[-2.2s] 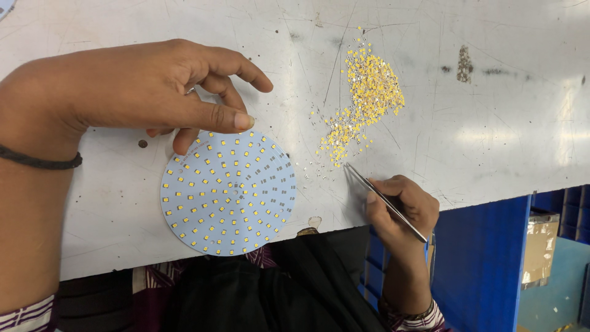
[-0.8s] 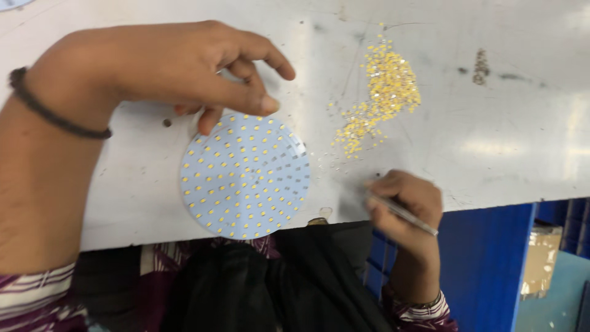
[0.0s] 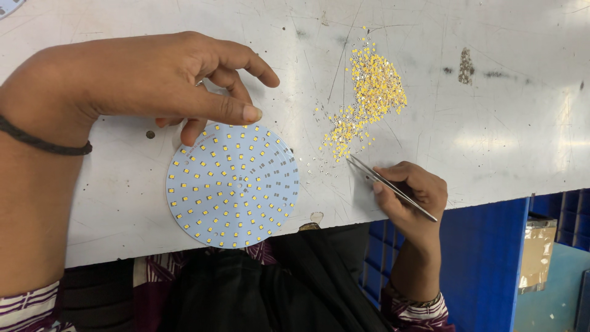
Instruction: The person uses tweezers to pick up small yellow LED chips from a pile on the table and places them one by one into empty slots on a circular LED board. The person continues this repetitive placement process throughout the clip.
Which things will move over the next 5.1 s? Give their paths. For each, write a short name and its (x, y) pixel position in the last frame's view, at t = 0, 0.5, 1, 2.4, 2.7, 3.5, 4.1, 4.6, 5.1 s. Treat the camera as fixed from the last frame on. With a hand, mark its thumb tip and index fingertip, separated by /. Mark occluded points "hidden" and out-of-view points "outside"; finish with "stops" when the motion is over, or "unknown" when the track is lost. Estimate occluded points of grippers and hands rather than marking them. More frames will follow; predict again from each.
metal tweezers: (394, 188) (359, 212) (345, 215) (370, 184) (342, 209) (381, 204) (398, 196) (393, 202) (370, 208)
small yellow LED chip: (348, 157) (306, 191) (292, 196) hidden hidden hidden hidden hidden hidden
small yellow LED chip: hidden hidden hidden (322, 154) (285, 192) hidden hidden hidden hidden
left hand: (268, 122)/(276, 82) (258, 121)/(268, 83) (258, 121)/(267, 84) (263, 125)/(273, 81) (255, 126)/(266, 84) (265, 121)/(275, 82) (269, 121)/(275, 80) (270, 122)/(273, 80) (254, 122)/(266, 82)
right hand: (374, 181)/(379, 173) (340, 212)/(345, 201) (325, 215)/(331, 204) (353, 177)/(355, 168) (321, 210)/(324, 198) (362, 199)/(369, 192) (380, 186)/(383, 183) (372, 193)/(378, 190) (348, 205)/(355, 195)

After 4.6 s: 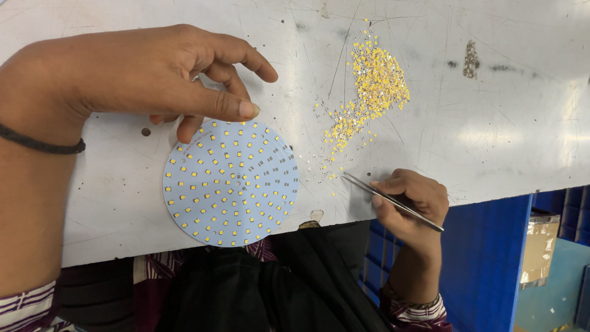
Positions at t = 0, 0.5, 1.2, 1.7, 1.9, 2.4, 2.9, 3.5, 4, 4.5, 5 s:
metal tweezers: (394, 202) (370, 208) (384, 200) (378, 191) (379, 192) (361, 207) (350, 196) (394, 189) (382, 200) (384, 203) (327, 223)
small yellow LED chip: hidden hidden hidden (327, 167) (328, 168) (303, 191) (293, 182) hidden hidden hidden hidden
small yellow LED chip: hidden hidden hidden hidden hidden hidden hidden hidden (332, 175) (332, 178) (269, 201)
left hand: (266, 120)/(270, 74) (249, 119)/(263, 77) (259, 118)/(269, 73) (268, 120)/(275, 73) (269, 121)/(274, 73) (255, 118)/(266, 75) (255, 119)/(267, 76) (266, 120)/(289, 68) (265, 123)/(270, 75) (258, 123)/(269, 79) (253, 125)/(268, 85)
right hand: (372, 192)/(378, 189) (347, 204)/(355, 195) (357, 194)/(363, 187) (357, 188)/(365, 179) (358, 189)/(366, 180) (341, 206)/(343, 197) (330, 200)/(328, 186) (374, 183)/(376, 177) (361, 198)/(370, 190) (361, 198)/(367, 192) (305, 220)/(311, 211)

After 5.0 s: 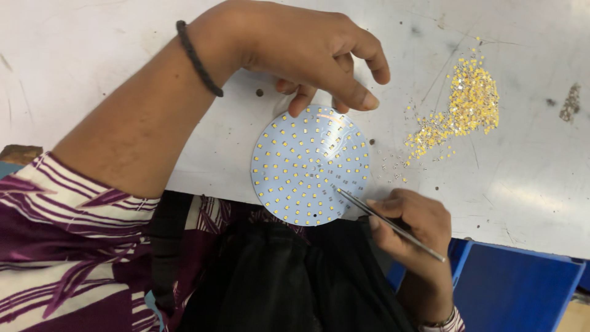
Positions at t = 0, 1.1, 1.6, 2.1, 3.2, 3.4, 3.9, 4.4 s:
metal tweezers: (390, 224) (440, 222) (354, 238) (388, 234) (435, 214) (429, 206) stops
small yellow LED chip: hidden (403, 178) (323, 189) hidden hidden hidden hidden hidden
left hand: (364, 110)/(373, 78) (375, 110)/(378, 69) (359, 102)/(366, 70) (353, 101)/(363, 72) (356, 96)/(364, 67) (352, 94)/(365, 68) (352, 97)/(363, 65) (353, 103)/(364, 69)
right hand: (367, 215)/(375, 208) (423, 209)/(432, 208) (339, 220)/(354, 222) (375, 213)/(385, 216) (422, 198)/(425, 195) (417, 192)/(425, 188) stops

